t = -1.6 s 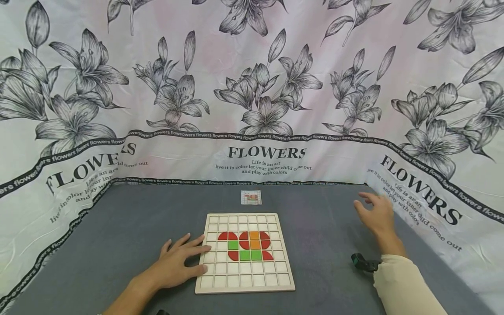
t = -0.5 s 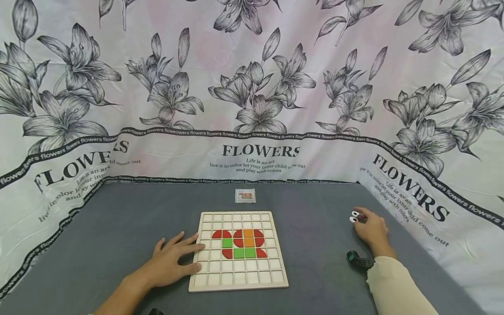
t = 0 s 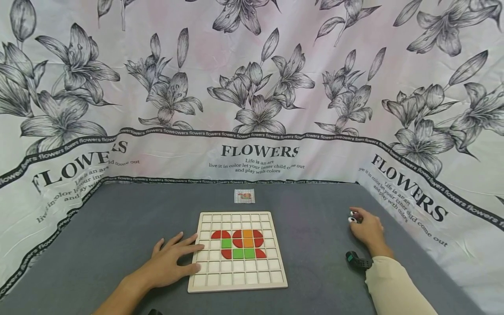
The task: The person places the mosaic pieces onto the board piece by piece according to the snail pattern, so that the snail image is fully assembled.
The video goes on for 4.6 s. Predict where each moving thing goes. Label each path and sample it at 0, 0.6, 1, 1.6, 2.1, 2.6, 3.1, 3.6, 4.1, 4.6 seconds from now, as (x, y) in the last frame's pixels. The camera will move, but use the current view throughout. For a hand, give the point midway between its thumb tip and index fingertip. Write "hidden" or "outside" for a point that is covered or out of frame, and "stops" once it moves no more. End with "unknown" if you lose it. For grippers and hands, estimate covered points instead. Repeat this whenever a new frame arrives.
white round eye piece with black pupil: (352, 220) (344, 207) (327, 196) (293, 186) (252, 189) (230, 201) (227, 214) (227, 221) (226, 225) (226, 225)
right hand: (354, 213) (345, 203) (328, 193) (294, 184) (253, 187) (232, 199) (229, 212) (228, 219) (228, 221) (229, 210)

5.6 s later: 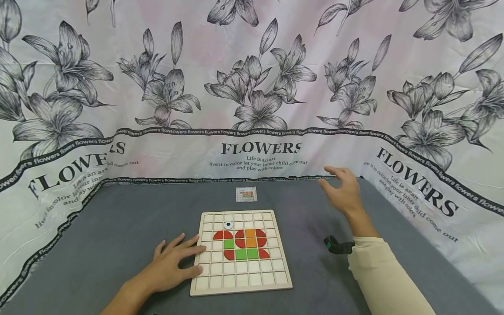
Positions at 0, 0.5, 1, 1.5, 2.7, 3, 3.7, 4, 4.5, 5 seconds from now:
white round eye piece with black pupil: (360, 211) (360, 211) (360, 211) (356, 213) (319, 188) (300, 187) (240, 197) (226, 203) (217, 214) (217, 222)
right hand: (326, 173) (351, 188) (364, 205) (360, 209) (320, 187) (302, 187) (243, 197) (230, 202) (221, 213) (220, 221)

